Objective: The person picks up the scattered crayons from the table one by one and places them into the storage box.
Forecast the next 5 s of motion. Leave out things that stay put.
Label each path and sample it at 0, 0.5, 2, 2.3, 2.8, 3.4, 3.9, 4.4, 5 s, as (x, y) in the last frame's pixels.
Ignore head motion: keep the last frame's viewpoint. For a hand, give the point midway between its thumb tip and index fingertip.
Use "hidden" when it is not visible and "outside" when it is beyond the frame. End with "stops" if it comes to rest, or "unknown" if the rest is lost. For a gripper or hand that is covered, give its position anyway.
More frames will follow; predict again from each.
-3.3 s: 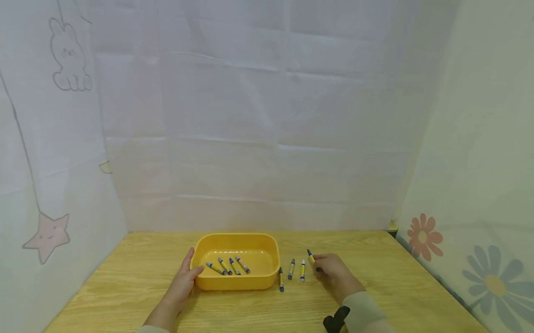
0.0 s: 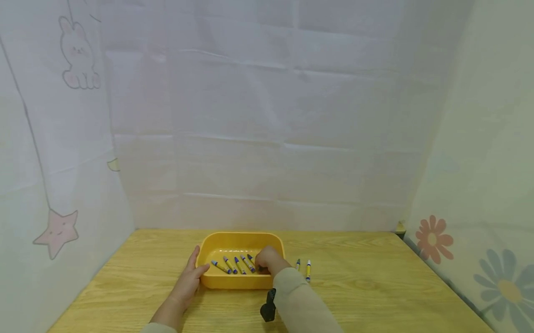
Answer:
white-tipped crayon with yellow wrapper: (308, 270) (308, 270) (308, 270) (308, 270) (308, 270) (309, 270) (309, 269) (314, 267) (299, 241)

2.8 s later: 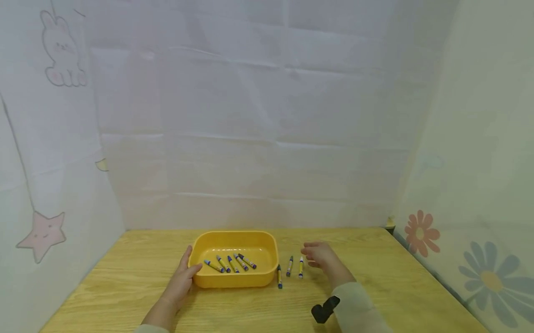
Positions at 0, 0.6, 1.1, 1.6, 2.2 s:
white-tipped crayon with yellow wrapper: (301, 266) (301, 267) (302, 265) (306, 263) (292, 238)
right hand: (309, 249) (309, 264) (308, 269) (312, 264) (298, 239)

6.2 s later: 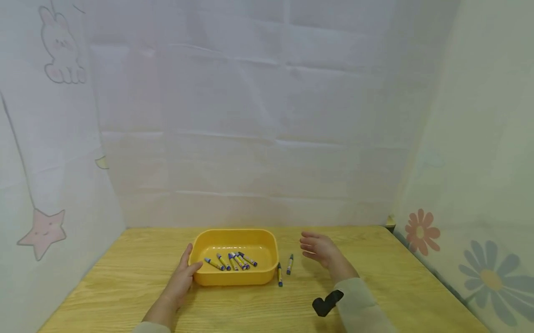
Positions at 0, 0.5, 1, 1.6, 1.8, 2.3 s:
gray-green-tipped crayon with yellow wrapper: (290, 264) (290, 264) (290, 264) (295, 260) (296, 257) (289, 236)
right hand: (308, 239) (307, 256) (296, 265) (302, 262) (302, 256) (295, 236)

